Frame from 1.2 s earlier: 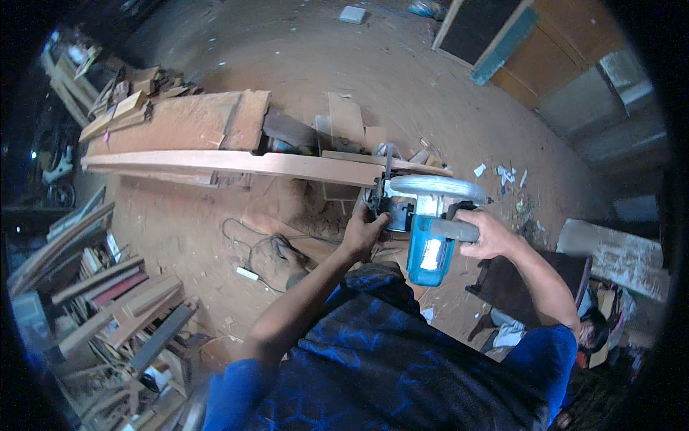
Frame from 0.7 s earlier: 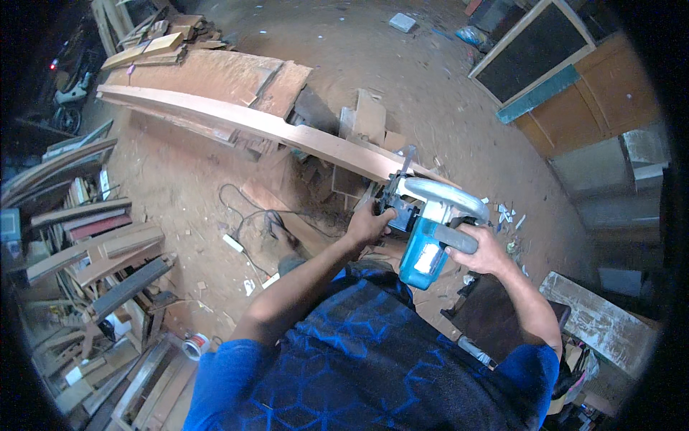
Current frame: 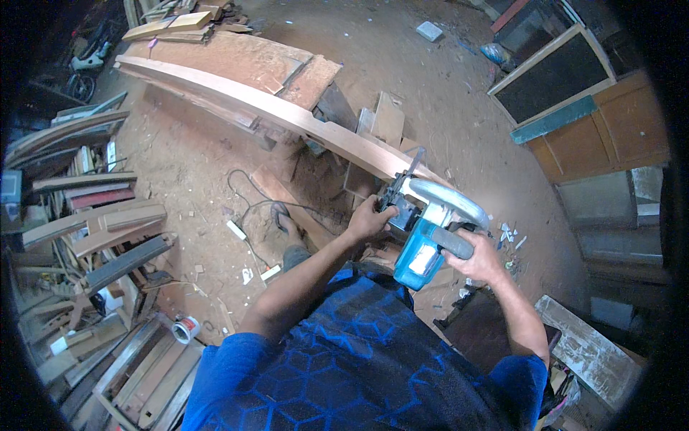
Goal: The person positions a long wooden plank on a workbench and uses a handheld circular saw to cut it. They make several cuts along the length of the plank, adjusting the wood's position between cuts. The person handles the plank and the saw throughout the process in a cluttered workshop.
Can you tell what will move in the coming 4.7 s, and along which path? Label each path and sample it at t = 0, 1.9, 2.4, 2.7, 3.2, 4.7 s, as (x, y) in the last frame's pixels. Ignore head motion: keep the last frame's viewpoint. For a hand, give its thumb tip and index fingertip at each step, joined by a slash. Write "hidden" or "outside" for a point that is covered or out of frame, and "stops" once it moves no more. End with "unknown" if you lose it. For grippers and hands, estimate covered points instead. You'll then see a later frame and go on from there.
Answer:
left hand: (397, 209)/(386, 208) (367, 192)/(360, 191) (347, 182)/(341, 182) (333, 172)/(328, 173) (311, 157)/(308, 162) (280, 144)/(278, 147)
right hand: (445, 255)/(450, 243) (412, 230)/(418, 220) (388, 217)/(395, 208) (369, 204)/(377, 195) (341, 185)/(348, 175) (297, 164)/(305, 154)

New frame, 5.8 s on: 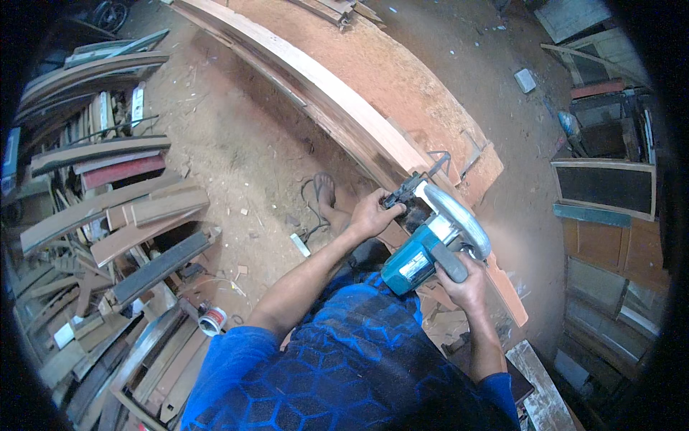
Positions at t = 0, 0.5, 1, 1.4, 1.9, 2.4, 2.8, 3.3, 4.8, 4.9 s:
left hand: (401, 208)/(390, 203) (388, 193)/(379, 188) (375, 179)/(365, 174) (361, 165)/(352, 162) (341, 146)/(333, 147) (318, 123)/(314, 125) (311, 115)/(308, 117) (299, 102)/(295, 105) (259, 65)/(260, 71) (259, 67)/(259, 71)
right hand: (439, 267)/(446, 259) (428, 251)/(435, 242) (411, 237)/(419, 228) (396, 221)/(404, 212) (371, 198)/(382, 189) (347, 173)/(358, 163) (338, 155)/(347, 145) (319, 134)/(329, 126) (265, 78)/(270, 72) (258, 74)/(265, 68)

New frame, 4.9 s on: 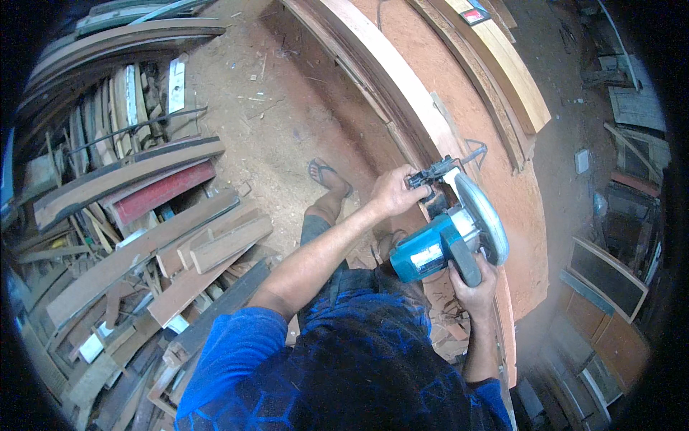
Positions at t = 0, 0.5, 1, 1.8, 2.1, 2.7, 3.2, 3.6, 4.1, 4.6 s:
left hand: (425, 191)/(416, 183) (416, 169)/(406, 161) (407, 150)/(399, 144) (392, 121)/(384, 118) (386, 110)/(380, 110) (363, 82)/(356, 84) (346, 60)/(342, 65) (332, 43)/(327, 50) (316, 30)/(314, 35) (314, 13)/(309, 23)
right hand: (453, 264)/(461, 258) (444, 239)/(453, 232) (436, 211)/(446, 205) (423, 177)/(431, 170) (416, 165)/(424, 156) (392, 133)/(402, 126) (361, 96)/(372, 90) (339, 68)/(351, 64) (317, 45)/(330, 41) (317, 34)/(330, 32)

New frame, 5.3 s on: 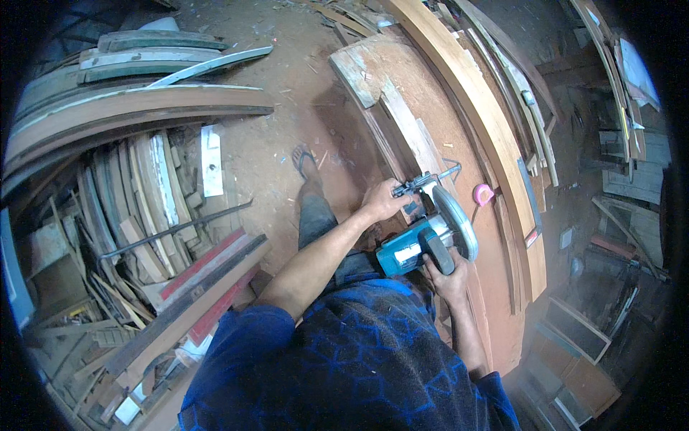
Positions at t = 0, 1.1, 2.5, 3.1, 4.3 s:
left hand: (413, 198)/(401, 194) (387, 151)/(378, 150) (350, 84)/(345, 89) (383, 163)/(381, 172) (455, 344)/(448, 339)
right hand: (427, 258)/(436, 256) (405, 207)/(416, 204) (351, 111)/(370, 109) (489, 254)/(494, 237) (509, 410)/(521, 393)

